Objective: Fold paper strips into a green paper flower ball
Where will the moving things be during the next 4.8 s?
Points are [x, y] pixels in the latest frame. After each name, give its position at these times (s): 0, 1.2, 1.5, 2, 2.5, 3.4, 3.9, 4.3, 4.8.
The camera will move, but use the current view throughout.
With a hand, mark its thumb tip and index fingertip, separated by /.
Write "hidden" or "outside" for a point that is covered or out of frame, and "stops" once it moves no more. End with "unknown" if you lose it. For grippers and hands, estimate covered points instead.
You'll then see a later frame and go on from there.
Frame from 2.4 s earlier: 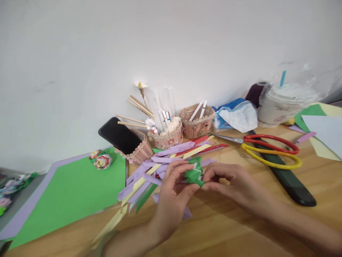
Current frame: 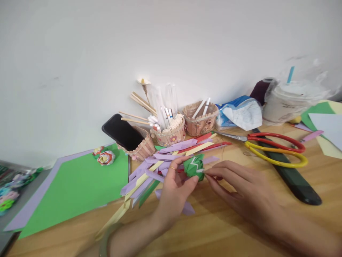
left hand: [198, 175]/[191, 158] [195, 176]/[190, 159] [196, 176]/[190, 160] [195, 176]/[191, 161] [201, 180]/[195, 163] [199, 179]/[192, 164] [201, 182]/[196, 165] [198, 178]/[193, 162] [201, 183]/[197, 167]
right hand: [211, 175]/[204, 176] [212, 171]/[203, 171] [209, 172]/[201, 171] [205, 177]/[203, 179] [211, 175]/[207, 181] [207, 177]/[204, 179] [203, 180]/[212, 183] [207, 175]/[206, 181] [202, 181]/[211, 185]

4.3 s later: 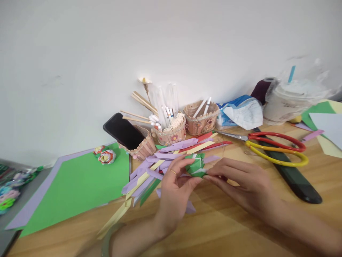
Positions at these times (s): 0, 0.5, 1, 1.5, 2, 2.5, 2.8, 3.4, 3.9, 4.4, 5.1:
left hand: [199, 177]/[194, 161] [203, 182]/[198, 165] [203, 183]/[199, 166] [201, 179]/[194, 163] [202, 180]/[194, 164] [199, 175]/[190, 161] [197, 176]/[190, 160] [197, 182]/[194, 163] [199, 182]/[198, 163] [200, 180]/[193, 157] [199, 183]/[191, 164]
right hand: [209, 174]/[207, 180] [204, 180]/[213, 184] [206, 179]/[211, 185] [206, 175]/[203, 175] [208, 172]/[209, 179] [214, 187]/[203, 180] [216, 183]/[204, 177] [211, 171]/[207, 176] [206, 173]/[205, 174] [209, 175]/[213, 178] [205, 181]/[211, 179]

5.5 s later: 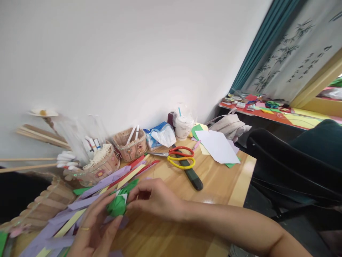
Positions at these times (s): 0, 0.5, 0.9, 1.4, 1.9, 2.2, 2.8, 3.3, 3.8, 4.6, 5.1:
left hand: [118, 215]/[112, 197] [119, 207]/[118, 190] [120, 208]/[116, 190] [122, 211]/[118, 192] [121, 207]/[117, 192] [122, 207]/[118, 193] [121, 208]/[115, 193] [119, 208]/[115, 192] [122, 209]/[118, 193] stops
right hand: [122, 209]/[128, 208] [132, 203]/[129, 211] [130, 201]/[125, 208] [131, 201]/[129, 210] [130, 200]/[126, 209] [131, 201]/[127, 210] [129, 200]/[127, 207] [128, 201]/[123, 206] [126, 205]/[124, 209] [123, 211]/[129, 210] [123, 210]/[130, 210]

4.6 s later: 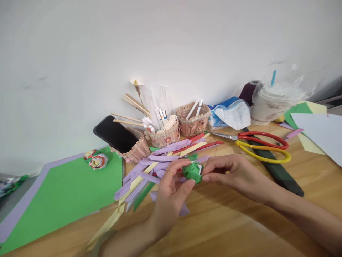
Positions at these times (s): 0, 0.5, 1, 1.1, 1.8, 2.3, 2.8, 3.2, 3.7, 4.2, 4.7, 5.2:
left hand: [194, 178]/[189, 163] [192, 178]/[188, 163] [186, 172]/[185, 159] [184, 170]/[184, 158] [195, 181]/[189, 162] [180, 168]/[181, 156] [179, 165]/[193, 162] [185, 169]/[187, 161] [186, 175]/[186, 165] [190, 177]/[183, 155] stops
right hand: [199, 180]/[202, 182] [197, 179]/[201, 182] [201, 168]/[200, 171] [207, 170]/[201, 172] [201, 175]/[201, 180] [204, 186]/[192, 187] [202, 176]/[198, 170] [209, 173]/[201, 172] [208, 170]/[202, 174] [204, 175]/[203, 179] stops

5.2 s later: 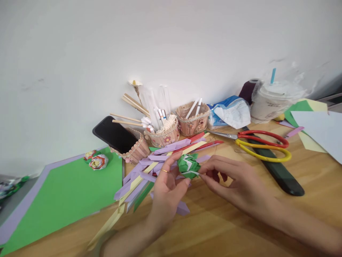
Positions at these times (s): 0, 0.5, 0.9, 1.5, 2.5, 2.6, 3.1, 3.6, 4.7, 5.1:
left hand: [190, 178]/[181, 154] [193, 180]/[185, 157] [194, 182]/[187, 159] [193, 180]/[185, 162] [195, 182]/[187, 160] [195, 182]/[187, 160] [195, 182]/[188, 162] [194, 183]/[189, 162] [196, 183]/[189, 161] [192, 178]/[184, 157]

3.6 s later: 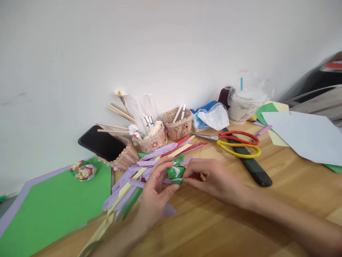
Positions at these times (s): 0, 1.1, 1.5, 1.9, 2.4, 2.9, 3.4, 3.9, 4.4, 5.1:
left hand: [177, 183]/[172, 164] [179, 183]/[173, 163] [175, 178]/[168, 159] [177, 181]/[170, 160] [170, 176]/[171, 156] [177, 179]/[172, 155] [178, 178]/[173, 155] [177, 178]/[175, 158] [178, 178]/[175, 158] [180, 181]/[178, 159]
right hand: [184, 179]/[185, 185] [184, 176]/[186, 180] [182, 173]/[180, 175] [188, 175]/[184, 179] [187, 173]/[183, 174] [184, 174]/[183, 179] [186, 174]/[184, 176] [185, 175]/[183, 179] [187, 173]/[183, 177] [181, 179]/[186, 185]

